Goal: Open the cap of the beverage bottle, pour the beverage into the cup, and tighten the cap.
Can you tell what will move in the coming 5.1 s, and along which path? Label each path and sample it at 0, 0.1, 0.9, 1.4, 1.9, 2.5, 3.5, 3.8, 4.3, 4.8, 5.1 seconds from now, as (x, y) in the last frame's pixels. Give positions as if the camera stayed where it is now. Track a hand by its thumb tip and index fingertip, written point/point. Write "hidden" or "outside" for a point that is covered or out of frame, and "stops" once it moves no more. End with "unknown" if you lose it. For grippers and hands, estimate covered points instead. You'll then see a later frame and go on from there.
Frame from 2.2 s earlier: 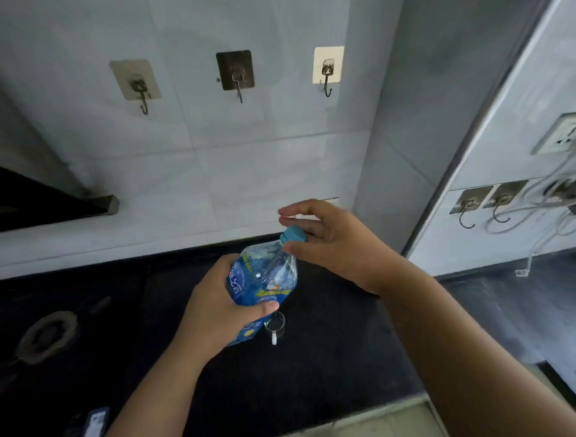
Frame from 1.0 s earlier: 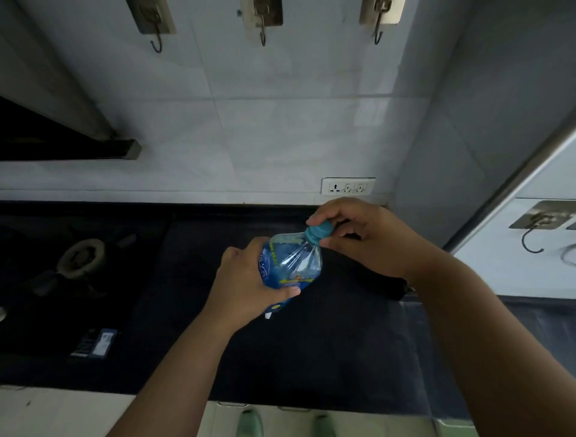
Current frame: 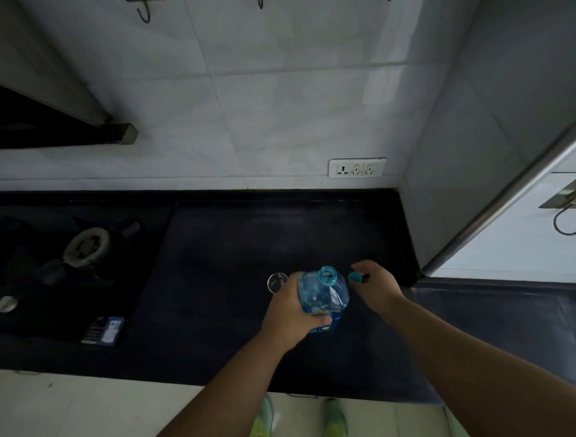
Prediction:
blue plastic beverage bottle: (323, 298) (323, 300) (325, 296) (323, 299) (336, 254) (315, 140) (281, 133) (283, 135) (284, 132) (292, 138) (299, 154)
light blue bottle cap: (356, 278) (355, 285) (344, 283) (338, 282) stops
small clear glass cup with handle: (277, 283) (277, 283) (278, 284) (278, 284) (271, 214) (161, 148) (79, 170) (89, 172) (106, 168) (120, 169) (151, 169)
left hand: (328, 323)/(316, 283) (329, 324)/(316, 285) (277, 300)/(271, 284) (276, 300)/(282, 305) (257, 223)/(268, 239) (143, 138)/(135, 206) (98, 159)/(57, 210) (106, 160)/(67, 211) (116, 160)/(85, 206) (128, 161)/(94, 201) (150, 165)/(127, 198)
right hand: (349, 281)/(353, 268) (346, 287)/(355, 275) (331, 327)/(335, 270) (315, 327)/(331, 281) (317, 272)/(349, 230) (286, 185)/(330, 86) (281, 175)/(262, 56) (282, 175)/(261, 60) (285, 173)/(261, 57) (296, 174)/(283, 75) (290, 184)/(309, 110)

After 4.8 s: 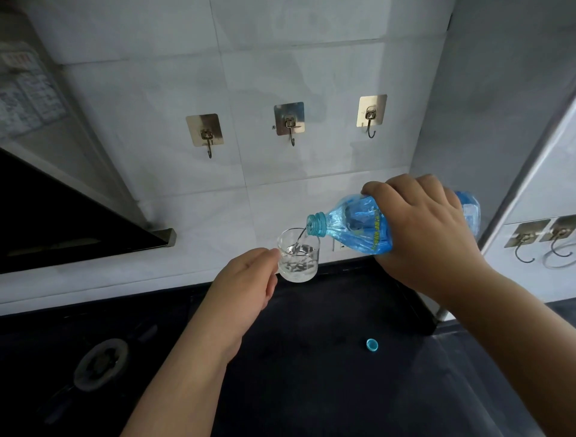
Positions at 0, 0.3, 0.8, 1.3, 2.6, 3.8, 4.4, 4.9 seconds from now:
blue plastic beverage bottle: (378, 223) (371, 233) (354, 312) (348, 358) (346, 361) (354, 324) (337, 267) (319, 274)
light blue bottle cap: (372, 344) (372, 344) (372, 344) (372, 344) (372, 344) (387, 266) (367, 205) (345, 218)
small clear glass cup with handle: (298, 255) (294, 255) (275, 299) (289, 347) (299, 348) stops
left hand: (275, 251)/(267, 282) (274, 254)/(268, 279) (266, 310)/(273, 322) (282, 360)/(291, 371) (353, 381)/(341, 338) (370, 341)/(342, 299) (357, 280)/(355, 212) (339, 288)/(339, 223)
right hand: (379, 245)/(372, 191) (366, 254)/(374, 206) (342, 327)/(361, 289) (339, 372)/(355, 335) (371, 386)/(354, 329) (380, 271)/(387, 264) (377, 211)/(349, 190) (321, 195)/(379, 215)

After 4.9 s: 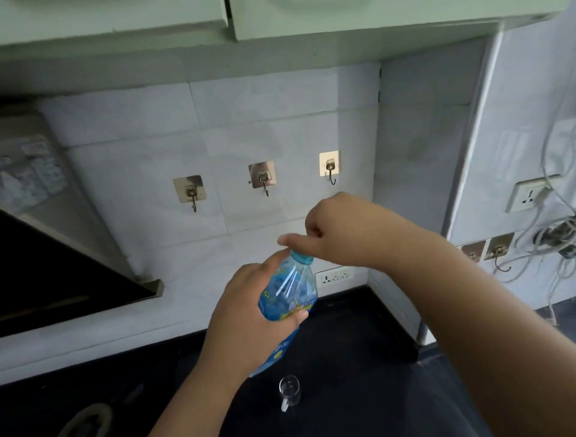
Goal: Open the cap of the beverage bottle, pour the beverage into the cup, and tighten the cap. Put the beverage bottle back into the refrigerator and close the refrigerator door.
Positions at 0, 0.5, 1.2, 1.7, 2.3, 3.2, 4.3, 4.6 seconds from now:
blue plastic beverage bottle: (286, 302) (272, 299) (278, 327) (273, 326) (258, 339) (253, 300) (314, 335) outside
light blue bottle cap: (302, 255) (290, 246) hidden hidden (276, 268) (246, 221) (274, 271) (184, 378)
left hand: (306, 314)/(296, 258) (292, 315)/(274, 253) (299, 344)/(290, 279) (297, 344)/(288, 274) (285, 341)/(265, 277) (269, 302)/(246, 235) (338, 334)/(283, 282) outside/(183, 410)
right hand: (281, 238)/(329, 250) (273, 241)/(300, 250) (281, 259)/(306, 274) (286, 247)/(323, 278) (257, 274)/(282, 276) (284, 340)/(284, 277) (346, 382)/(317, 313) outside/(256, 405)

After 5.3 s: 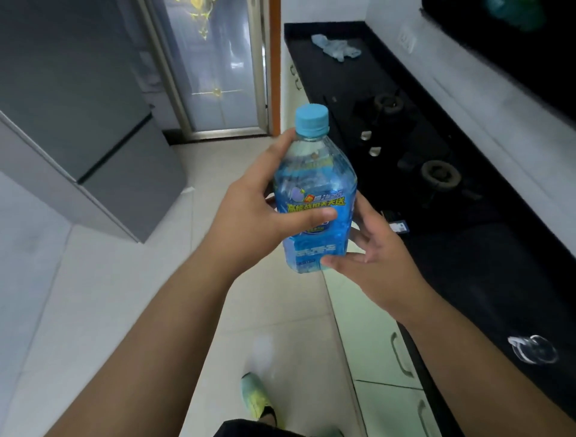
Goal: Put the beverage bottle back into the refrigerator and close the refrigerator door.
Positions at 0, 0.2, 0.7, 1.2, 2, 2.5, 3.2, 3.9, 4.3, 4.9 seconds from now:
blue plastic beverage bottle: (315, 200) (265, 175) (139, 138) (35, 68) outside outside outside outside outside outside
light blue bottle cap: (311, 119) (249, 89) (110, 56) outside outside outside outside outside outside outside
gray upper refrigerator door: (68, 81) (68, 81) (68, 81) (68, 81) outside outside outside outside outside outside
left hand: (330, 212)/(298, 129) (272, 182)/(240, 97) (138, 134)/(82, 61) (41, 54)/outside outside outside outside outside outside outside
right hand: (325, 259)/(342, 187) (278, 234)/(292, 160) (159, 188)/(155, 126) (68, 100)/(44, 52) outside outside outside (71, 18)/(64, 6) (163, 8)/(159, 4) outside

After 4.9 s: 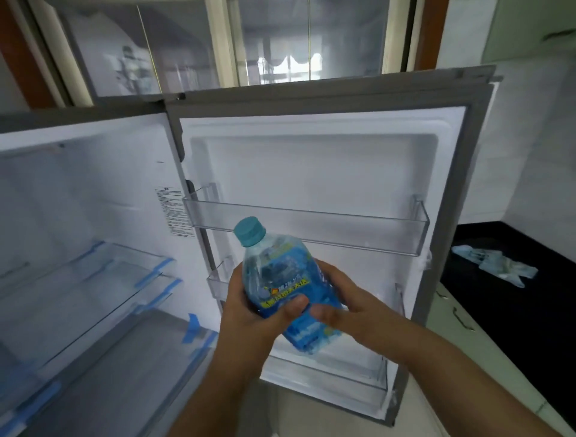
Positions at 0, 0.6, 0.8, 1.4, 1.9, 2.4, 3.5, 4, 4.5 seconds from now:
blue plastic beverage bottle: (288, 290) (266, 261) (274, 266) (279, 278) (278, 280) (278, 280) hidden hidden hidden
light blue bottle cap: (249, 231) (210, 253) (224, 255) (229, 265) (233, 272) (233, 272) hidden hidden hidden
gray upper refrigerator door: (324, 239) (324, 239) (324, 239) (324, 239) (324, 239) (296, 235) (173, 364) (115, 358) (89, 330)
left hand: (308, 297)/(275, 262) (224, 244)/(226, 248) (234, 249)/(239, 253) (236, 273)/(252, 263) (362, 313)/(372, 282) (365, 339)/(370, 326) outside outside outside
right hand: (305, 305)/(303, 262) (269, 293)/(285, 246) (275, 292)/(290, 252) (281, 286)/(293, 253) (383, 289)/(383, 283) (427, 296)/(460, 263) outside outside outside

